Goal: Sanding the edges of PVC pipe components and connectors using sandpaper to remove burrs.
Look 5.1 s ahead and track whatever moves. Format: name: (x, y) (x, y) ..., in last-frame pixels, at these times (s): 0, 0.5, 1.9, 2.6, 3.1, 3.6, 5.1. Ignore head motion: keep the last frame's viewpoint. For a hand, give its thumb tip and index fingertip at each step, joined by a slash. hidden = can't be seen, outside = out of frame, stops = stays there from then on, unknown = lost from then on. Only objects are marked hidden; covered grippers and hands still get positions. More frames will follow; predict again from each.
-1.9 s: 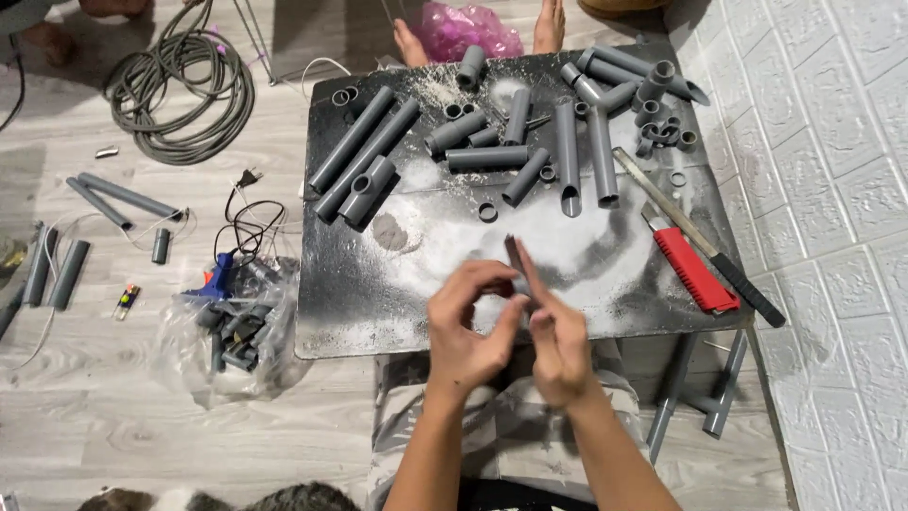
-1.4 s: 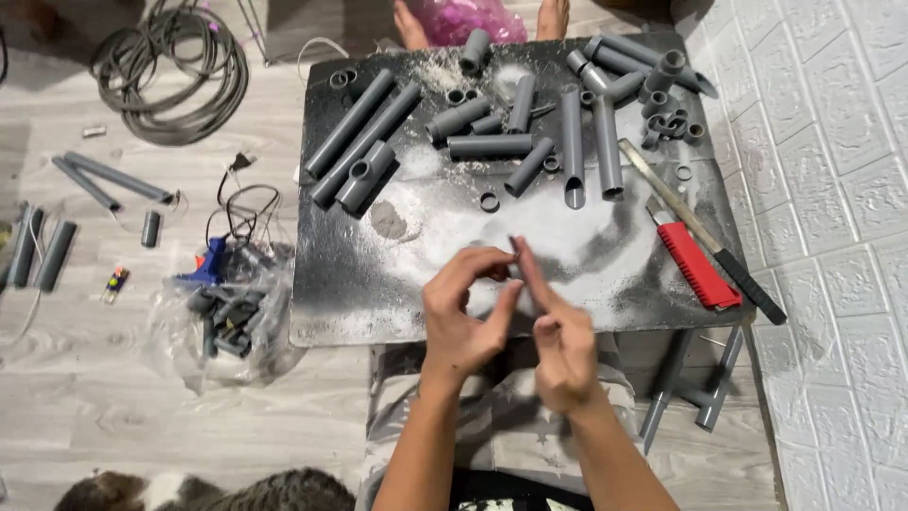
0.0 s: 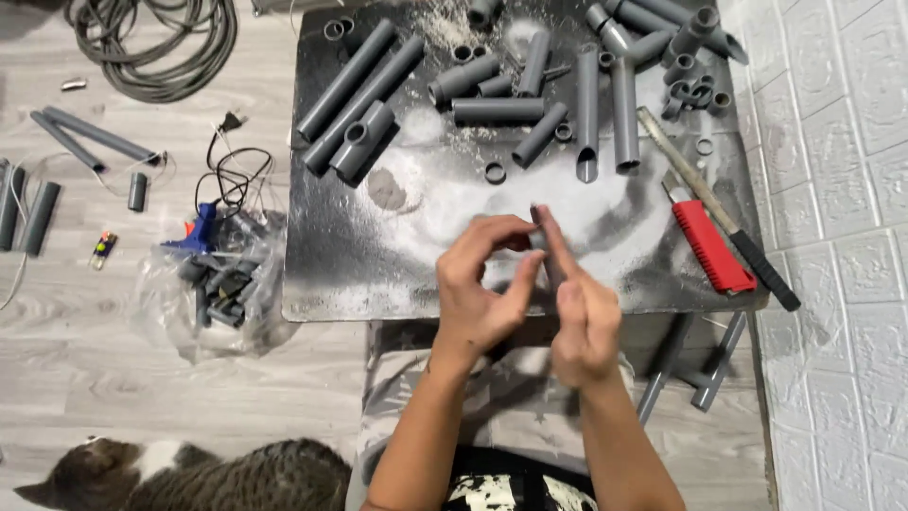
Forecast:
dark red sandpaper piece: (543, 238) (538, 229) (541, 225) (528, 228) (524, 229) (532, 229) (538, 238)
short gray PVC ring: (536, 240) (537, 250) (539, 244) (523, 237) (518, 235) (532, 247) (536, 244)
right hand: (560, 283)/(548, 224) (554, 269)/(524, 287) (554, 262)/(525, 238) (545, 260)/(516, 291) (545, 259)/(511, 272) (567, 254)/(533, 287) (570, 244)/(536, 270)

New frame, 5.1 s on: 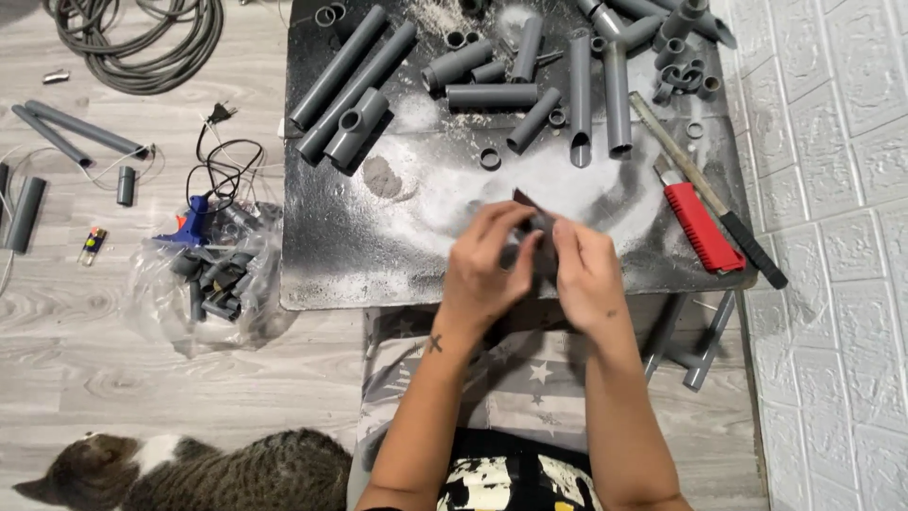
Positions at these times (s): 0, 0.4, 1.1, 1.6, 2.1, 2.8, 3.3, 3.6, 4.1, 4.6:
dark red sandpaper piece: (538, 219) (537, 207) (538, 205) (545, 231) (550, 203) (574, 217) (512, 220) (522, 224) (624, 216) (624, 220)
short gray PVC ring: (536, 224) (548, 227) (545, 223) (524, 217) (547, 224) (601, 252) (763, 346) (778, 342) (587, 222) (555, 198)
left hand: (536, 231)/(533, 213) (550, 235)/(546, 214) (543, 230)/(543, 209) (528, 220)/(525, 200) (553, 230)/(551, 208) (598, 274)/(601, 226) (754, 374)/(756, 318) (765, 370)/(763, 307) (570, 229)/(593, 199) (556, 225)/(540, 178)
right hand: (570, 224)/(535, 251) (573, 221)/(536, 235) (573, 221)/(540, 245) (578, 228)/(539, 256) (589, 219)/(545, 240) (602, 228)/(579, 245) (647, 236)/(631, 219) (662, 243)/(633, 209) (654, 239)/(630, 193) (646, 246)/(627, 194)

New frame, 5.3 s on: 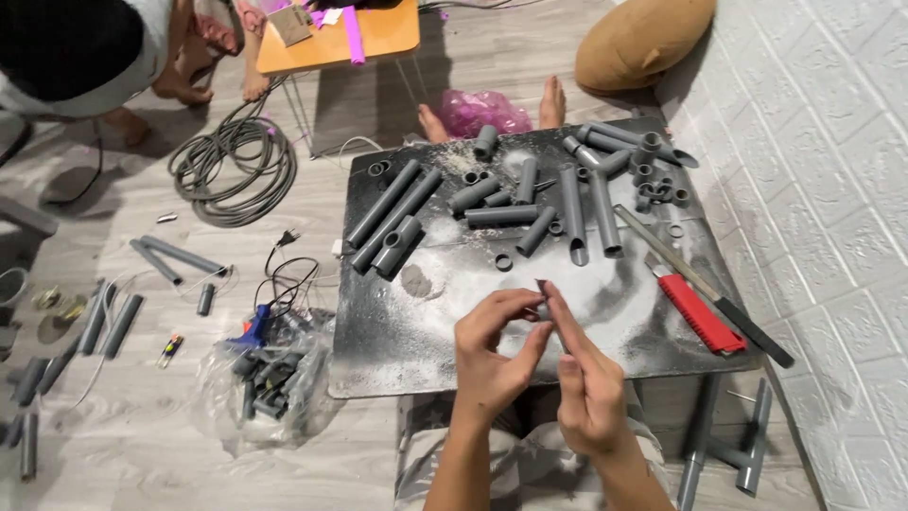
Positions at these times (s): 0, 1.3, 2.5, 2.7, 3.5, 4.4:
dark red sandpaper piece: (550, 305) (586, 332) (607, 403) (605, 400) (620, 352) (596, 327)
short gray PVC ring: (542, 311) (551, 366) (560, 388) (564, 393) (561, 366) (576, 314)
left hand: (549, 332)/(544, 299) (542, 395)/(537, 369) (561, 425)/(556, 377) (565, 404)/(557, 381) (555, 380)/(549, 360) (576, 333)/(574, 302)
right hand: (561, 356)/(551, 297) (630, 348)/(587, 314) (600, 409)/(607, 394) (600, 401)/(602, 393) (623, 373)/(626, 332) (605, 357)/(589, 385)

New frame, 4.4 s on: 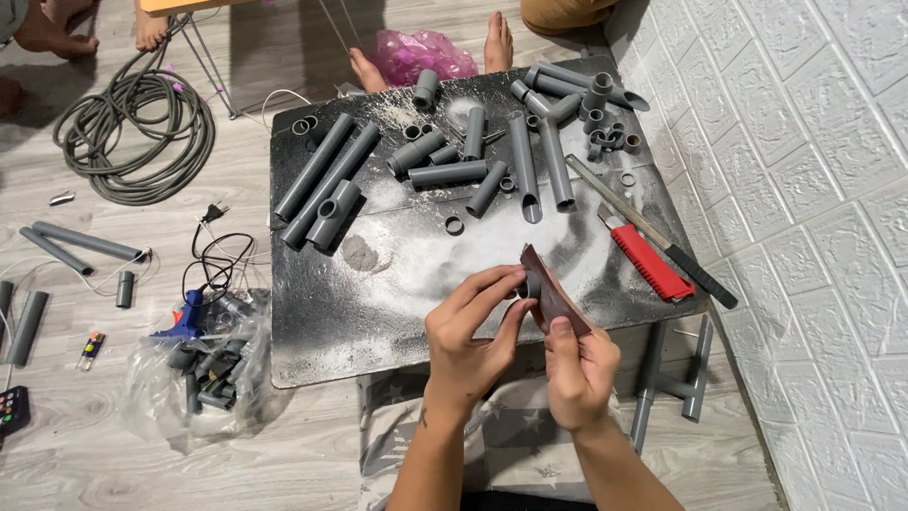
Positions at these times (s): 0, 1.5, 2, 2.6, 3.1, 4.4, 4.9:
dark red sandpaper piece: (550, 295) (520, 290) (515, 289) (524, 284) (518, 272) (476, 263) (476, 263)
short gray PVC ring: (526, 285) (517, 295) (511, 288) (505, 276) (524, 292) (426, 334) (438, 343)
short gray PVC ring: (454, 226) (454, 226) (454, 226) (454, 226) (454, 226) (455, 332) (463, 335)
left hand: (529, 305)/(523, 273) (520, 315)/(511, 284) (515, 306)/(507, 276) (508, 294)/(499, 265) (529, 298)/(521, 283) (414, 333)/(428, 325) (428, 342)/(444, 336)
right hand: (560, 326)/(546, 356) (535, 327)/(523, 276) (532, 326)/(519, 275) (545, 313)/(541, 341) (541, 293)/(525, 330) (473, 349)/(459, 311) (477, 347)/(470, 312)

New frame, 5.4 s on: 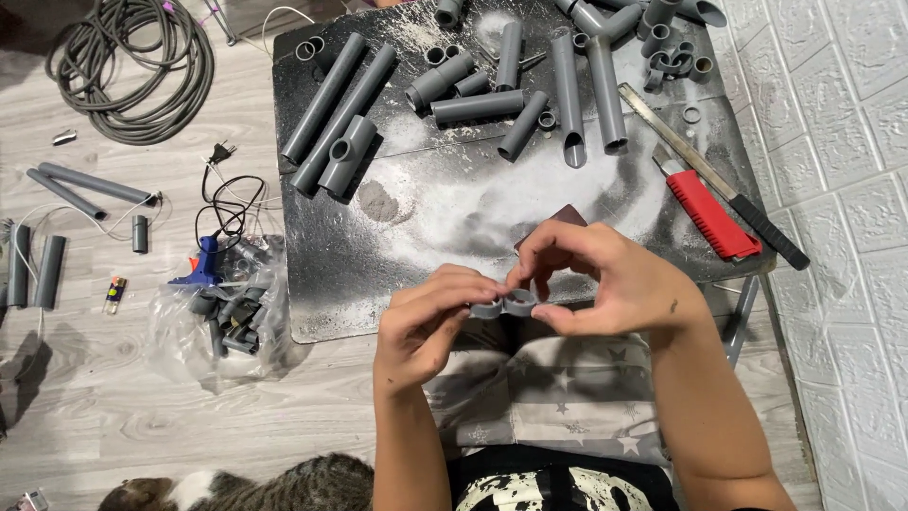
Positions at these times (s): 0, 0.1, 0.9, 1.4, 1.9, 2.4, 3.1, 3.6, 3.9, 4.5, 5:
dark red sandpaper piece: (562, 219) (562, 219) (562, 219) (549, 242) (536, 254) (539, 252) (537, 244) (540, 242) (528, 243) (502, 293) (221, 267)
short gray PVC ring: (485, 307) (481, 296) (546, 286) (568, 287) (568, 341) (550, 355) (545, 264) (549, 261) (551, 262) (600, 241) (603, 236)
short gray PVC ring: (521, 301) (514, 267) (462, 187) stops
left hand: (471, 303)/(492, 299) (471, 294)/(490, 286) (532, 282)/(543, 262) (520, 279)/(530, 255) (550, 325)/(556, 298) (549, 355)/(551, 344) (559, 316)/(529, 272) (553, 309)/(536, 272) (537, 302)/(516, 265) (483, 319)/(487, 303) outside
right hand: (530, 313)/(519, 275) (529, 280)/(521, 257) (557, 291)/(556, 284) (568, 294)/(572, 295) (583, 336)/(572, 344) (569, 346)/(560, 352) (551, 269)/(536, 266) (554, 268)/(538, 259) (563, 293)/(538, 261) (613, 247)/(603, 232) (613, 242)/(605, 226)

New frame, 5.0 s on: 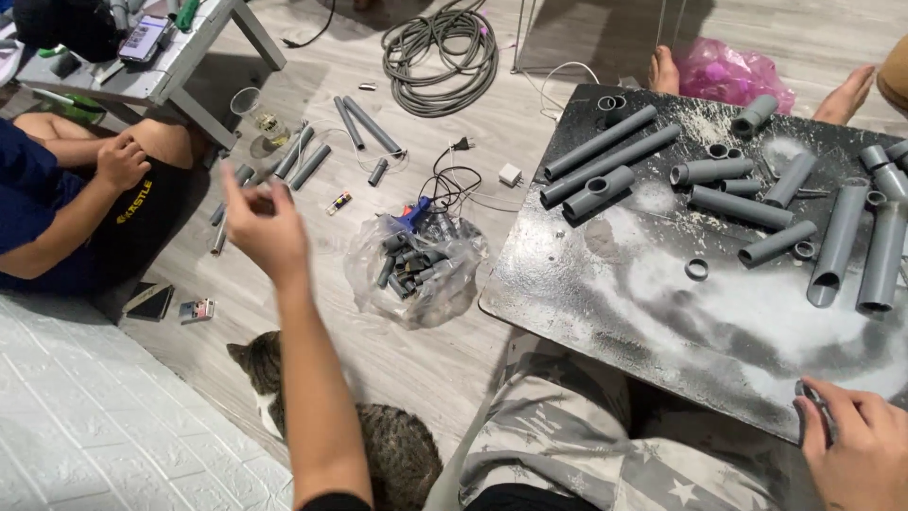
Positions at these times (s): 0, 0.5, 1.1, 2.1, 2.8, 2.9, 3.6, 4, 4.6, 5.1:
dark red sandpaper piece: (476, 233) (318, 130) (316, 133) (720, 363) (724, 361) (722, 359) (719, 353) (722, 355) (725, 349) (734, 326)
short gray PVC ring: (804, 392) (799, 388) (791, 394) (786, 396) (721, 365) (720, 374) (724, 355) (719, 363) (797, 365) hidden
left hand: (274, 184)/(224, 160) (302, 144)/(297, 133) (302, 137)/(303, 133) (695, 392)/(689, 375) (686, 390)/(688, 369) (687, 387)/(689, 368) (688, 386)/(688, 363) (690, 385)/(689, 365) (691, 390)/(694, 361) (688, 399)/(705, 351)
right hand: (812, 404)/(813, 384) (807, 404)/(810, 382) (801, 414)/(803, 381) (778, 399)/(779, 382) (724, 379)/(722, 340) (728, 376)/(725, 339) (740, 362)/(727, 334) (742, 377)/(723, 340) (812, 390)/(800, 355) (730, 370)/(719, 342)

